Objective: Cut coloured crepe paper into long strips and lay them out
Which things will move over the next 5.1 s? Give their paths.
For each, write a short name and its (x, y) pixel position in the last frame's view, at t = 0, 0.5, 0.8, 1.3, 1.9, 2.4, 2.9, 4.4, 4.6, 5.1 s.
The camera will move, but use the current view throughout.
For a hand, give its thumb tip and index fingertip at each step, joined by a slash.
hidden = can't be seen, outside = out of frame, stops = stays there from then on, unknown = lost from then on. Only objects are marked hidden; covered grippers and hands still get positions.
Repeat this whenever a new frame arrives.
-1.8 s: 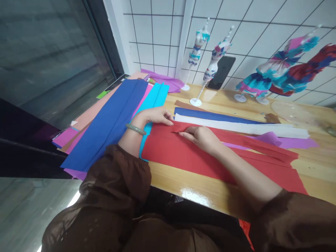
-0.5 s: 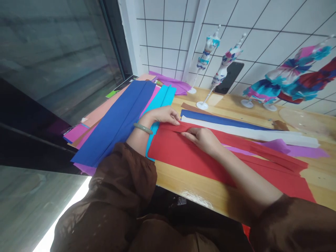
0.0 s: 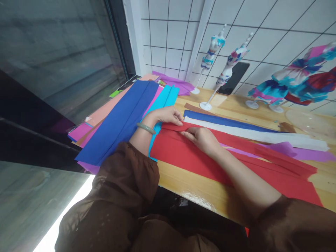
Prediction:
narrow red crepe paper strip: (242, 144) (241, 144) (239, 144) (240, 143) (238, 143) (238, 144) (231, 138) (211, 161) (259, 167) (254, 143)
black and yellow thread snips: hidden hidden hidden hidden hidden hidden (195, 141) outside stops
left hand: (181, 126)/(184, 124) (182, 126)/(183, 124) (180, 125)/(182, 123) (176, 123)/(176, 122) (176, 123)/(177, 122) (176, 123)/(176, 122) (178, 117)/(177, 115) unknown
right hand: (182, 133)/(186, 139) (179, 132)/(182, 137) (178, 132)/(182, 136) (177, 131)/(182, 138) (174, 129)/(177, 135) (171, 128)/(175, 134) (193, 143)/(192, 148) outside/(331, 238) outside (327, 155)/(320, 149)

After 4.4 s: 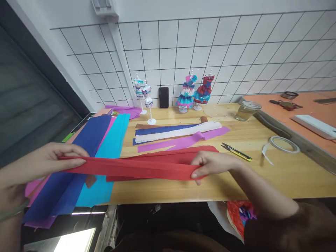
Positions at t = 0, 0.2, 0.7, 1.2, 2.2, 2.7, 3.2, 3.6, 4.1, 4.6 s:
narrow red crepe paper strip: (134, 168) (169, 158) (182, 139) (181, 140) (181, 140) (181, 140) (179, 141) (174, 148) (163, 154) (153, 135)
wide red crepe paper sheet: (168, 157) (168, 157) (168, 157) (172, 165) (133, 169) (77, 161) (84, 160) stops
right hand: (194, 177)/(197, 184) (218, 156)/(221, 161) (216, 132)/(215, 129) (201, 156)/(196, 150) (177, 138)/(177, 137) (152, 136)/(149, 131) (196, 139)/(195, 139) (190, 150)/(189, 154) (189, 168)/(194, 174) (168, 151)/(172, 157)

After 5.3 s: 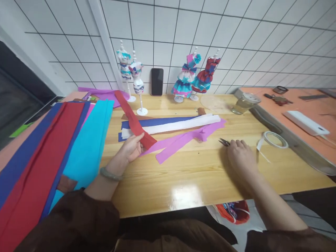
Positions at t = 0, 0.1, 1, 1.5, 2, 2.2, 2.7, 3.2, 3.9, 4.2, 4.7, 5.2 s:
narrow red crepe paper strip: (133, 120) (133, 121) (128, 126) (125, 127) (129, 127) (132, 127) stops
black and yellow thread snips: (227, 143) (226, 143) (159, 151) (160, 152) stops
left hand: (144, 134)/(146, 132) (146, 134)/(147, 133) (145, 134)/(143, 129) (141, 131)/(141, 127) (144, 134)/(146, 129) (149, 139)/(151, 133) (150, 142)/(151, 134) (153, 143)/(154, 134) (151, 143)/(152, 132) (151, 144)/(152, 132) (151, 145)/(152, 131) (154, 147)/(155, 134)
right hand: (230, 146)/(229, 147) (233, 151)/(230, 152) (159, 143)/(155, 149) (161, 144)/(156, 155) (163, 143)/(157, 153) (163, 143)/(157, 153) (163, 143)/(157, 153) (162, 143)/(156, 153) (163, 143)/(157, 154) (162, 143)/(158, 154) (162, 143)/(163, 157) (161, 142)/(168, 157)

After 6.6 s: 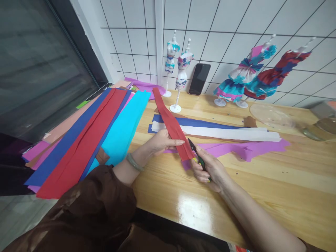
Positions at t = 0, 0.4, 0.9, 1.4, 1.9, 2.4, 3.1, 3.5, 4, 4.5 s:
narrow red crepe paper strip: (171, 124) (172, 125) (173, 126) (174, 127) (174, 126) (175, 126) (176, 128) (179, 130) stops
left hand: (185, 142)/(185, 136) (188, 146)/(188, 139) (189, 148)/(190, 139) (189, 149)/(192, 139) (190, 149)/(192, 138) (190, 150)/(191, 135) (184, 137)/(187, 135) (187, 141)/(189, 140) stops
right hand: (195, 147)/(189, 154) (196, 146)/(192, 157) (197, 145)/(190, 153) (196, 146)/(188, 147) (196, 145)/(191, 154) (197, 145)/(188, 139) (196, 145)/(187, 143) (198, 144)/(187, 143) (199, 143)/(190, 138) (198, 143)/(189, 139)

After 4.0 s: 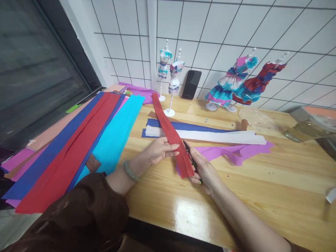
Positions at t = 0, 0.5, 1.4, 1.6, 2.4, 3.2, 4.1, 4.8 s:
narrow red crepe paper strip: (172, 135) (173, 135) (174, 137) (174, 137) (174, 139) (173, 140) (174, 141) (175, 143)
left hand: (180, 146)/(182, 142) (180, 147)/(182, 142) (183, 150)/(184, 146) (183, 150)/(184, 146) (184, 153)/(185, 148) (177, 140)/(180, 142) (176, 140)/(178, 138) (181, 147)/(182, 142)
right hand: (191, 148)/(183, 143) (191, 148)/(182, 143) (191, 148)/(181, 148) (191, 149)/(182, 147) (190, 149)/(182, 149) (188, 149)/(186, 158) (189, 149)/(181, 149) (189, 149)/(184, 142)

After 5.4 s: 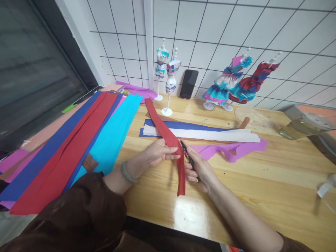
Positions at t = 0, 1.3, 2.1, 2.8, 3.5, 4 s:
narrow red crepe paper strip: (173, 143) (173, 146) (176, 150) (178, 153) (177, 155) (178, 157)
left hand: (179, 150)/(181, 144) (174, 140)/(176, 140) (178, 145)/(178, 142) (179, 148)/(181, 144) (174, 140)/(177, 140) (177, 144)/(177, 143)
right hand: (187, 146)/(178, 148) (186, 148)/(178, 153) (186, 147)/(179, 144) (187, 147)/(179, 146) (186, 148)/(179, 145) (185, 148)/(179, 155)

